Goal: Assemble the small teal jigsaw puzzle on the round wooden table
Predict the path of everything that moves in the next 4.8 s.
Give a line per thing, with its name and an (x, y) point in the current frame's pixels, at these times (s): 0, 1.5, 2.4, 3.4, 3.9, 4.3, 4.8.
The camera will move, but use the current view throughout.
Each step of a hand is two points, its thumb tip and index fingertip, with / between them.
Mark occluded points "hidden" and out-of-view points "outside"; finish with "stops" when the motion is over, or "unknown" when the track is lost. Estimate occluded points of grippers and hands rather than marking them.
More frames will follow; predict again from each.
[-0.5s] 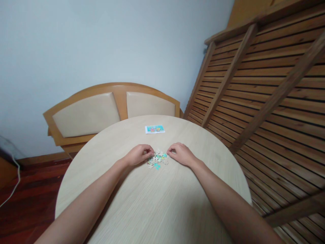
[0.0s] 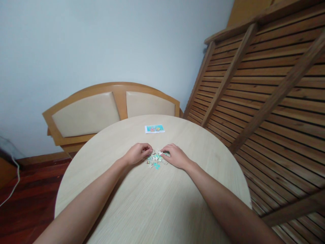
pink jigsaw piece: hidden (147, 154) (147, 154) (154, 151) (157, 153) (161, 149) (166, 148)
left hand: (152, 151)/(152, 153) (145, 151)/(147, 152) (149, 151)/(150, 151) (153, 151)/(154, 153) (158, 153)/(157, 155) (154, 151)/(154, 152) (154, 151)/(157, 151)
right hand: (161, 155)/(160, 153) (167, 150)/(165, 150) (160, 155)/(156, 152) (159, 157)/(157, 155) (159, 156)/(158, 155) (163, 148)/(163, 150) (169, 147)/(170, 149)

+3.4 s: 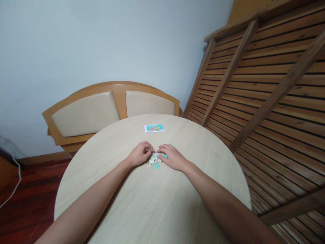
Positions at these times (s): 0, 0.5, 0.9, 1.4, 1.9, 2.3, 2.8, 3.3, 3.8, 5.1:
pink jigsaw piece: (152, 150) (156, 152) (160, 148) (165, 147) hidden hidden hidden hidden hidden (165, 148)
left hand: (152, 151)/(153, 153) (156, 152)/(156, 154) (153, 150)/(153, 151) (153, 151)/(156, 150) (155, 152)/(158, 151) (154, 152)/(155, 153) (153, 153)/(155, 152) (153, 152)/(155, 151) (154, 153)/(156, 154) (157, 158)/(159, 159)
right hand: (158, 156)/(156, 154) (157, 155)/(157, 154) (162, 148)/(162, 150) (168, 146)/(169, 148) (162, 151)/(161, 151) (164, 150)/(163, 151) (162, 152)/(159, 150) (162, 150)/(161, 152) (164, 151)/(164, 152) (168, 154)/(167, 153)

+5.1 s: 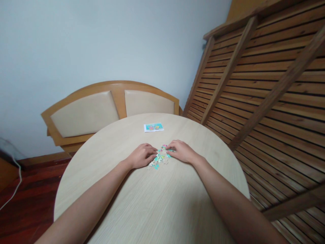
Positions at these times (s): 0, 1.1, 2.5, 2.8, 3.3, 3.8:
right hand: (167, 152)/(166, 151) (167, 153)/(159, 152) (170, 157)/(168, 155) (172, 156)/(169, 156) (172, 153)/(172, 154) (180, 156)/(177, 155)

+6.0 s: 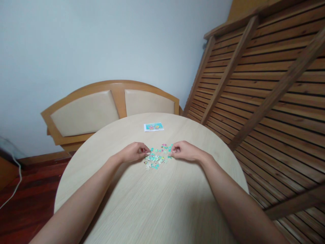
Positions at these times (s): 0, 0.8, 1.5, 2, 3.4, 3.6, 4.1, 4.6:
teal jigsaw piece: hidden (148, 152) (142, 150) hidden (142, 145) (142, 145) hidden hidden
left hand: (148, 154)/(150, 153) (147, 154)/(148, 154) (139, 151)/(142, 151) (152, 156)/(154, 154) (159, 159)/(159, 159) (160, 157)/(160, 158) (152, 150)/(153, 150) (147, 151)/(150, 152)
right hand: (171, 156)/(173, 156) (177, 150)/(177, 152) (171, 152)/(170, 152) (163, 158)/(162, 158) (165, 155)/(167, 157) (165, 153)/(167, 156) (165, 159)/(168, 157) (168, 159)/(167, 159)

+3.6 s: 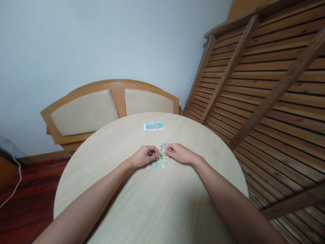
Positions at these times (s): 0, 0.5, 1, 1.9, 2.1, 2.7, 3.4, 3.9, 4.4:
left hand: (160, 157)/(159, 158) (151, 149)/(152, 150) (147, 151)/(149, 152) (154, 155)/(155, 154) (154, 155)/(154, 156) (141, 152)/(141, 154) (141, 156)/(142, 156) (140, 150)/(142, 151) (142, 155)/(146, 155)
right hand: (164, 153)/(167, 156) (165, 158)/(167, 157) (167, 158)/(167, 159) (173, 160)/(171, 160) (174, 160)/(173, 160) (171, 159)/(174, 159) (157, 161)/(152, 158) (158, 162)/(154, 161) (158, 161)/(155, 159)

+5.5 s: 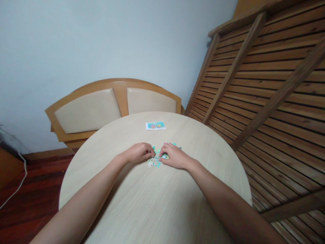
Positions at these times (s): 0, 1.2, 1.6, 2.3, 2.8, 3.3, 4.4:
teal jigsaw piece: hidden (158, 163) (155, 177) (154, 179) (158, 178) stops
left hand: (153, 155)/(154, 157) (147, 161)/(147, 161) (149, 161)/(147, 159) (150, 157)/(148, 157) (148, 158)/(147, 159) (149, 155)/(147, 156) (145, 162)/(144, 163)
right hand: (160, 160)/(160, 157) (158, 165)/(159, 165) (157, 178)/(157, 178) (157, 179)/(158, 180) (165, 162)/(164, 164) (163, 163)/(162, 165) (161, 159)/(161, 160)

